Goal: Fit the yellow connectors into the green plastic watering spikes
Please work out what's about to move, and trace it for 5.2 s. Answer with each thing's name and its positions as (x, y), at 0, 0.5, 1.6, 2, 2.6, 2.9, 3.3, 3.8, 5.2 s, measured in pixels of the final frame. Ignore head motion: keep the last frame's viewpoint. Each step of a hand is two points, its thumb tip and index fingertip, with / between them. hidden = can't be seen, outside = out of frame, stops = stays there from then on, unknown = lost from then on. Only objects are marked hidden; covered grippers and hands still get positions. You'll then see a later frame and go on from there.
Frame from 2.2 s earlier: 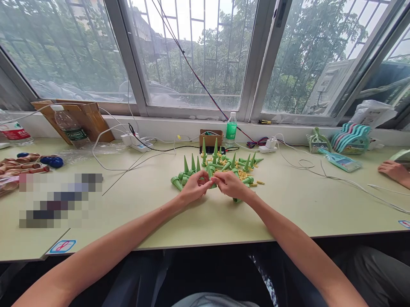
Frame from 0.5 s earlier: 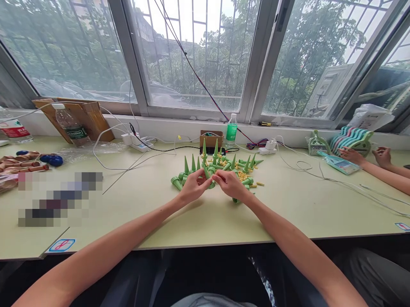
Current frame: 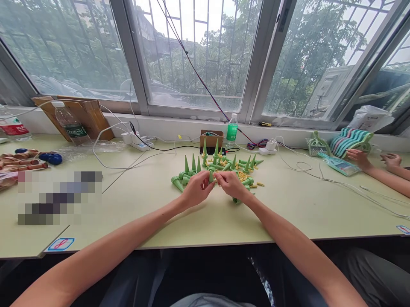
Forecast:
left hand: (215, 182)/(210, 185) (213, 174)/(208, 173) (217, 181)/(213, 181) (215, 176)/(211, 169) (212, 170)/(212, 186) (213, 170)/(214, 182) (217, 176)/(215, 176) (217, 179)/(213, 174) (217, 184)/(216, 174)

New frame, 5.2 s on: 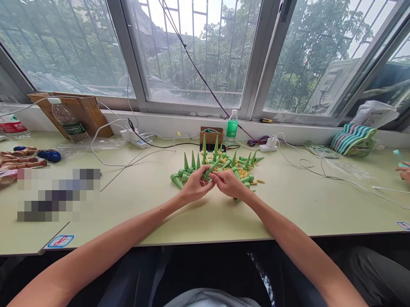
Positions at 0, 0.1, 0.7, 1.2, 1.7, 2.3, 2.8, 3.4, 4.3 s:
green plastic watering spike: (209, 171) (209, 171) (210, 172) (210, 173) (209, 172) (208, 171) (209, 171) (209, 170) (210, 180)
left hand: (216, 181)/(215, 171) (216, 182)/(216, 171) (216, 183)/(217, 173) (218, 182)/(216, 175) (217, 181)/(215, 175) (217, 180)/(214, 174) (217, 180)/(213, 175) (215, 180)/(213, 174) (206, 165)/(205, 168)

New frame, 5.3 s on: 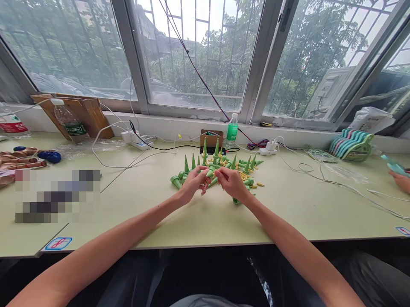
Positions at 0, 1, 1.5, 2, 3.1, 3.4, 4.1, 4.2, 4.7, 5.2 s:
green plastic watering spike: (211, 174) (208, 183) (206, 187) (211, 185) (209, 187) stops
left hand: (211, 170)/(209, 172) (213, 174)/(210, 177) (213, 174)/(211, 179) (213, 174)/(210, 177) (214, 176)/(210, 177) (215, 176)/(211, 177) stops
right hand: (215, 172)/(219, 181) (213, 176)/(217, 184) (212, 178)/(217, 186) (214, 175)/(221, 184) (213, 175)/(221, 187) stops

